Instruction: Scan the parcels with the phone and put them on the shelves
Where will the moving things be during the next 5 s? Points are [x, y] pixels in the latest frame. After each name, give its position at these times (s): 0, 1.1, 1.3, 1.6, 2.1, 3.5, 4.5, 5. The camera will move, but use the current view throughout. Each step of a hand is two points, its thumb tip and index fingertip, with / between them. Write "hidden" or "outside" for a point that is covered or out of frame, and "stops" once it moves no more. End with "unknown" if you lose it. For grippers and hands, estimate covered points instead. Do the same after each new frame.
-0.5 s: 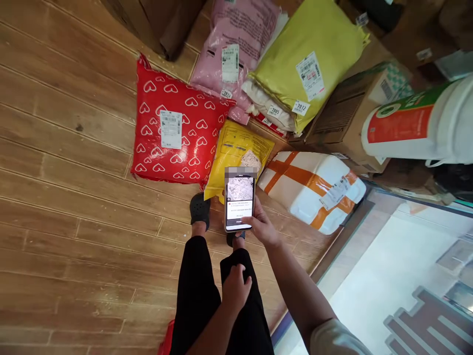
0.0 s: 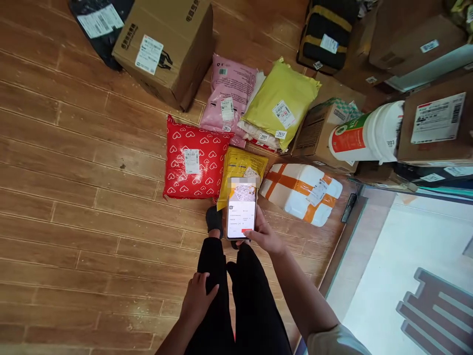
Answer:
smartphone: [242, 208] [243, 221] [240, 218] [223, 214] [186, 188] [171, 179] [104, 176] [73, 174]
right hand: [244, 233]/[246, 202] [248, 238]/[243, 218] [245, 237]/[242, 215] [224, 228]/[225, 212] [184, 198]/[190, 186] [169, 190]/[175, 178] [87, 196]/[116, 173] [59, 196]/[89, 169]

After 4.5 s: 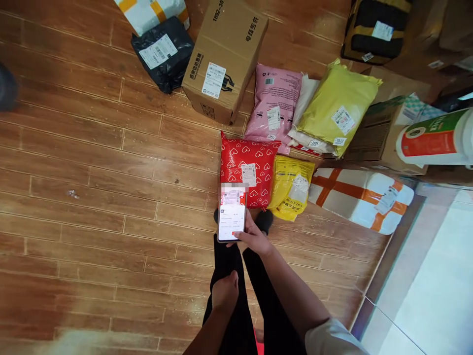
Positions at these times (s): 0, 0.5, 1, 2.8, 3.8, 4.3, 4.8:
smartphone: [233, 213] [227, 218] [239, 175] [234, 88] [181, 183] [135, 177] [135, 178]
brown cardboard box with black print and white label: [224, 59] [224, 59] [224, 59] [220, 36] [169, 123] [159, 124] [159, 124]
left hand: [234, 278]/[235, 281] [238, 260]/[240, 264] [211, 231]/[214, 236] [183, 77]/[184, 65] [145, 167]/[146, 157] [132, 243]/[136, 241] [155, 247]/[162, 246]
right hand: [233, 235]/[235, 207] [236, 244]/[230, 211] [243, 196]/[241, 167] [226, 83]/[232, 88] [171, 183]/[186, 180] [127, 186]/[143, 174] [127, 189]/[144, 173]

